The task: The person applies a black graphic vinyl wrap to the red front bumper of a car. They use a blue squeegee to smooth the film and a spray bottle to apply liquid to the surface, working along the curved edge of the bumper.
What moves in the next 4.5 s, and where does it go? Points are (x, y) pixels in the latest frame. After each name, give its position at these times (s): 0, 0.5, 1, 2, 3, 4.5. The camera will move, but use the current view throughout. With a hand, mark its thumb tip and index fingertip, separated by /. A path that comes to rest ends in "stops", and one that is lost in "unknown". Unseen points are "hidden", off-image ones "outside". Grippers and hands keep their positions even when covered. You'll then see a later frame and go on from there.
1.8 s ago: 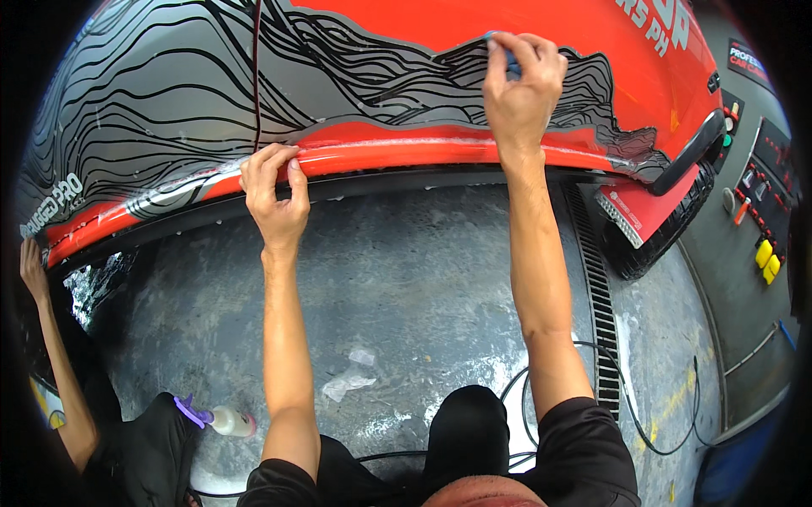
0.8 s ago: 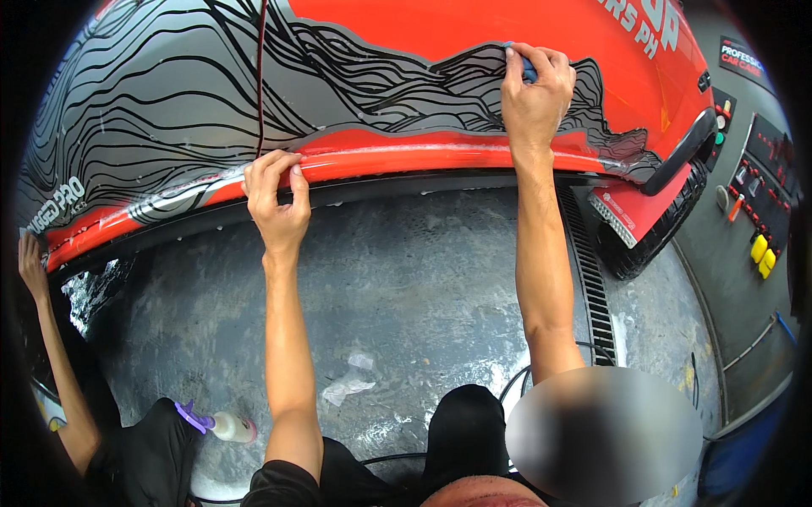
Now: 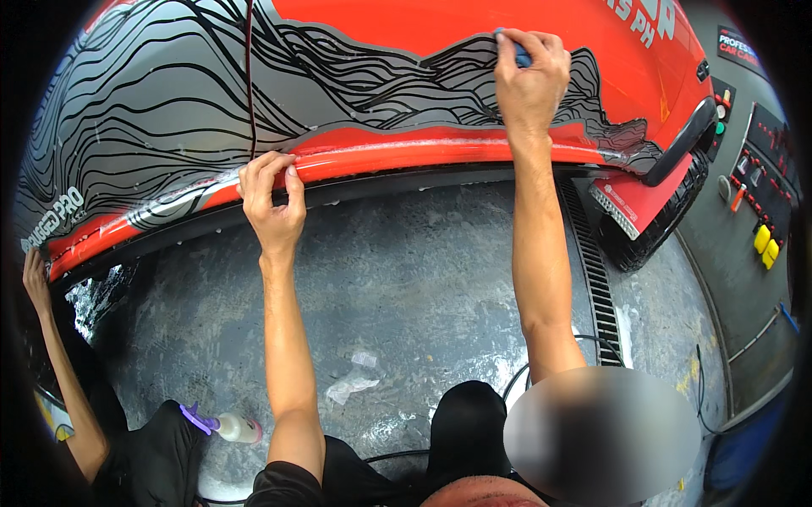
blue clay bar: (519, 53) (509, 63) (478, 73) (513, 79) (472, 81) (498, 80)
right hand: (500, 38)/(504, 36) (498, 47)/(501, 45) (472, 54)/(475, 52) (489, 63)/(493, 61) (452, 68)/(456, 62) (473, 64)/(477, 63)

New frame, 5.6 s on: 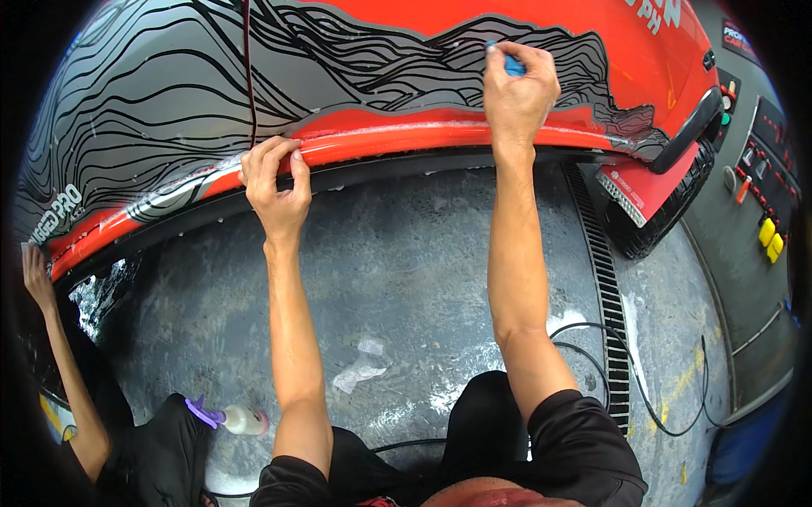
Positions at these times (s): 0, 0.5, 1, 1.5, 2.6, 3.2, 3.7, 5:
blue clay bar: (511, 63) (507, 62) (500, 63) (506, 63) (468, 70) (455, 70) (456, 69) (428, 146)
right hand: (490, 50)/(493, 49) (489, 49)/(491, 49) (485, 50)/(489, 50) (485, 51)/(489, 51) (447, 59)/(451, 55) (444, 56)/(449, 56) (443, 58)/(447, 57) (432, 104)/(413, 93)

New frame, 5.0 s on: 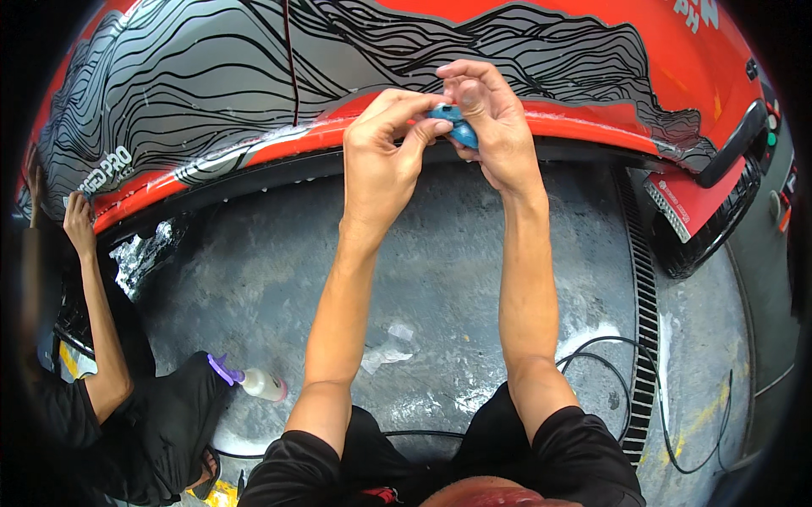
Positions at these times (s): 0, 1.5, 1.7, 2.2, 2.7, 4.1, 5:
blue clay bar: (454, 125) (535, 68) (530, 68) (525, 69) (523, 72) (559, 66) (554, 61)
left hand: (442, 121)/(445, 98) (383, 134)/(372, 117) (384, 139)/(371, 119) unknown
right hand: (453, 84)/(441, 76) (515, 53)/(520, 59) (508, 54)/(517, 60) (507, 52)/(516, 58) (503, 57)/(515, 64) (538, 47)/(547, 53) (527, 47)/(538, 52)

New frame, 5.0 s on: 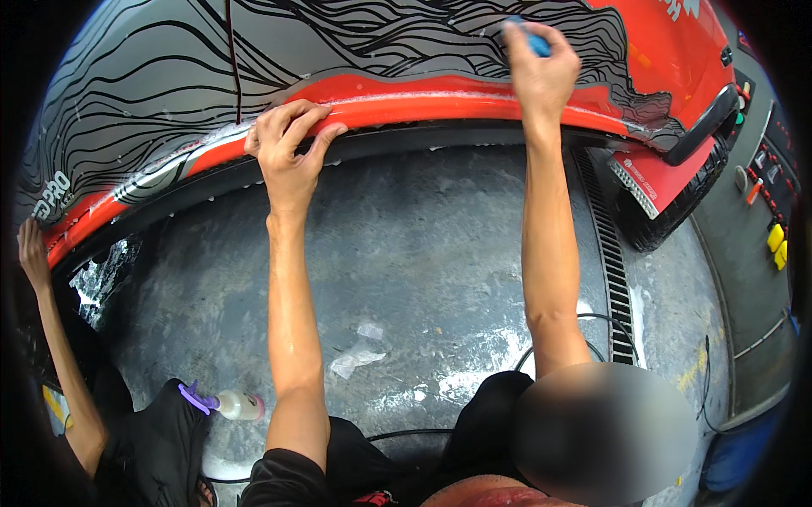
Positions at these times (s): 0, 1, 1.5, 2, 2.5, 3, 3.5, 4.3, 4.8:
blue clay bar: (534, 41) (509, 63) (457, 82) (433, 72) (438, 66) (444, 69) (429, 73) (523, 91) (508, 87)
right hand: (506, 25)/(516, 31) (490, 41)/(500, 52) (434, 64)/(446, 68) (407, 54)/(417, 62) (405, 46)/(416, 55) (408, 48)/(421, 58) (409, 52)/(422, 60) (502, 68)/(508, 76) (497, 69)/(507, 74)

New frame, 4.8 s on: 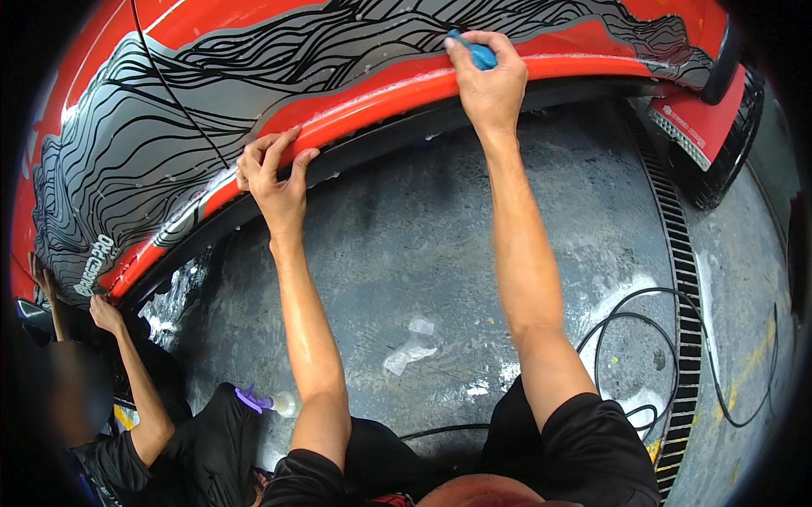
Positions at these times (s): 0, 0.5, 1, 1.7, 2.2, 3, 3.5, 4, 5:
blue clay bar: (477, 53) (484, 50) (493, 48) (538, 45) (562, 35) (591, 19) (598, 20) (597, 28) (598, 35)
right hand: (456, 38)/(471, 40) (454, 38)/(469, 39) (478, 30)/(494, 35) (520, 28)/(534, 33) (542, 17)/(555, 20) (552, 9)/(562, 12) (569, 20)/(574, 11) (557, 14)/(570, 21) (568, 17)/(583, 27)

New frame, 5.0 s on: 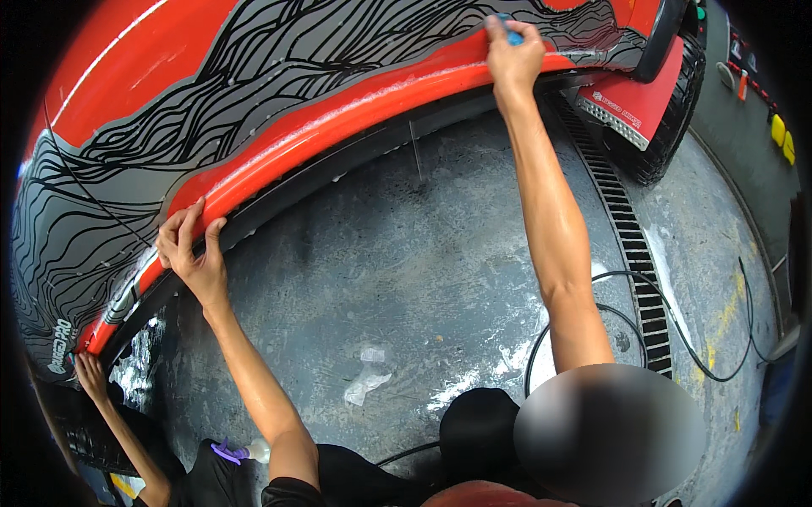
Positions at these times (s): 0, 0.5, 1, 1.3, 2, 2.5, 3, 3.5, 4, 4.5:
blue clay bar: (511, 34) (511, 36) (499, 38) (478, 45) (408, 69) (320, 131) (241, 210) (266, 187) (233, 200) (224, 211)
left hand: (223, 216)/(200, 197) (224, 213)/(201, 194) (219, 217)/(198, 198) (220, 218)/(198, 199) (221, 215)/(200, 197) (232, 197)/(215, 170) (228, 220)/(209, 193) (247, 205)/(230, 178) (250, 206)/(234, 176) (229, 214)/(223, 183)
right hand: (477, 21)/(494, 28) (493, 34)/(510, 24) (469, 21)/(488, 28) (460, 22)/(480, 31) (378, 55)/(407, 59) (322, 99)/(295, 105) (220, 178)/(219, 181) (251, 157)/(242, 135) (209, 192)/(225, 148) (204, 187)/(211, 150)

